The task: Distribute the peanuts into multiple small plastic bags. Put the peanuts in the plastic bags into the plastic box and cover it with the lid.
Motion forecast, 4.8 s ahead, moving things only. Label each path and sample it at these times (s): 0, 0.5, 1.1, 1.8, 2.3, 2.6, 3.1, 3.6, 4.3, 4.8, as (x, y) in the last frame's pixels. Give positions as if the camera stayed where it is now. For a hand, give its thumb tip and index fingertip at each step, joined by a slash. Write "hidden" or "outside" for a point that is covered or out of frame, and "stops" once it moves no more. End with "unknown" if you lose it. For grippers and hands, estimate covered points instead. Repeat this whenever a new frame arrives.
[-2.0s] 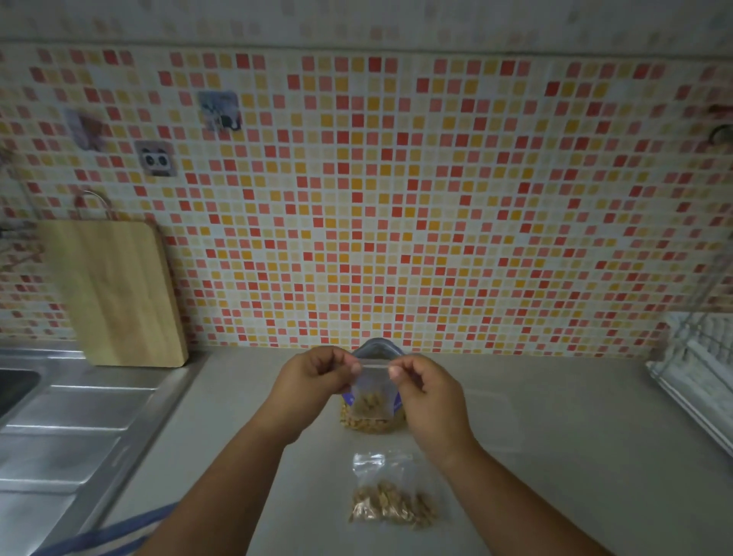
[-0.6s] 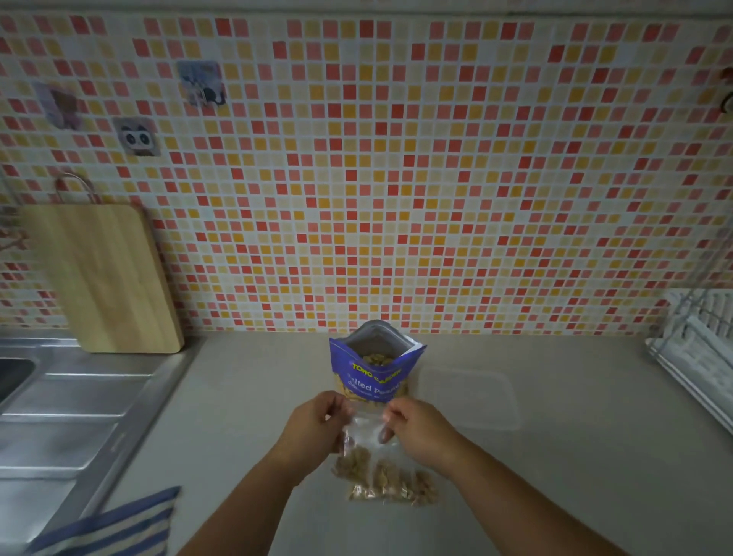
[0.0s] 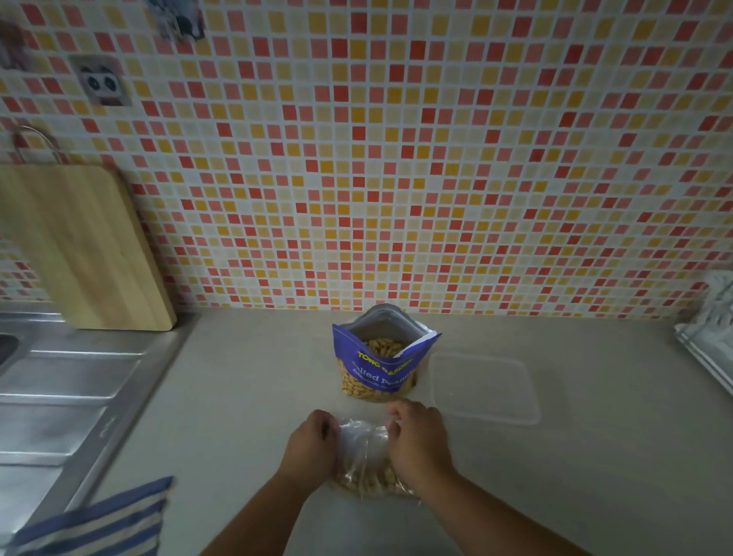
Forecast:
bunch of small clear bags of peanuts: (373, 470) (368, 476) (342, 475) (342, 475) (342, 475) (342, 475) (342, 475) (389, 478) (369, 480) (364, 435)
clear plastic box: (483, 390) (483, 390) (476, 384) (481, 467) (495, 484) (501, 483) (495, 481) (500, 488) stops
clear plastic lid: (483, 386) (483, 386) (477, 379) (482, 461) (493, 478) (500, 432) (479, 391) (472, 398) stops
left hand: (332, 424)/(338, 431) (321, 433)/(323, 438) (425, 440)/(409, 398) (460, 510)/(439, 405) (468, 523)/(441, 415) (465, 536)/(434, 411) (477, 515)/(443, 435) (366, 429)/(366, 405) (354, 456)/(356, 452) (365, 408)/(358, 407)
right hand: (393, 420)/(387, 408) (393, 442)/(395, 429) (445, 406)/(450, 337) (497, 519)/(455, 424) (502, 535)/(457, 434) (509, 473)/(478, 387) (451, 427)/(455, 370) (411, 418)/(416, 416) (380, 447)/(380, 435) (379, 413)/(382, 409)

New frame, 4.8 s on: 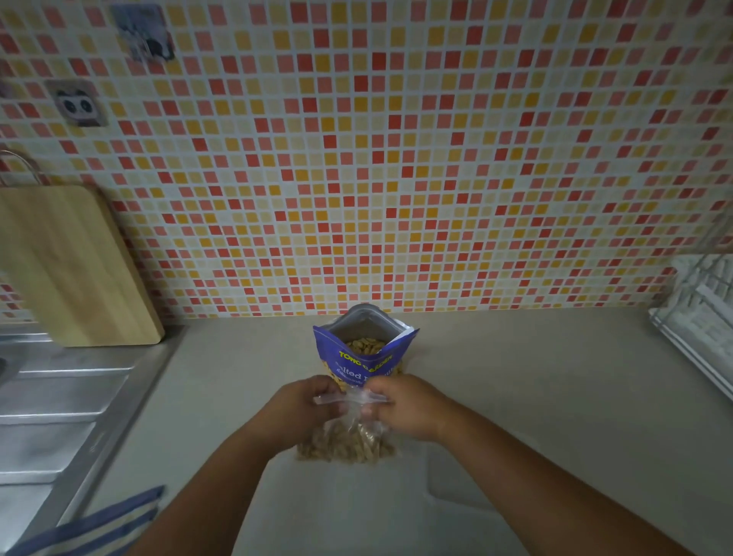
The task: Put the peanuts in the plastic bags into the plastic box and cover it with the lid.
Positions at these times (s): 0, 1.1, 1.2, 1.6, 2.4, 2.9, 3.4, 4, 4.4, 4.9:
bunch of small clear bags of peanuts: (347, 431) (473, 478) (473, 478) (478, 480) (463, 470) stops
clear plastic box: (479, 472) (479, 472) (479, 472) (479, 472) (465, 458) (464, 460) (472, 467) (471, 473) (471, 475) (459, 466)
clear plastic lid: (456, 390) (456, 390) (456, 390) (456, 390) (456, 390) (446, 386) (467, 358) (468, 466) (468, 470) (458, 459)
left hand: (347, 405)/(341, 405) (462, 439)/(457, 431) (459, 438)/(456, 431) (461, 450)/(461, 417) (445, 495)/(420, 408) (449, 501)/(403, 400) (450, 503)/(404, 403) (448, 502)/(406, 402) (447, 501)/(413, 406) (433, 476)/(434, 404)
right hand: (360, 409)/(364, 404) (486, 450)/(485, 443) (487, 452)/(484, 445) (484, 448)/(481, 432) (479, 413)/(473, 400) (446, 392)/(458, 366) (504, 337)/(493, 334) (478, 422)/(465, 420) (489, 441)/(465, 422) (485, 446)/(486, 449)

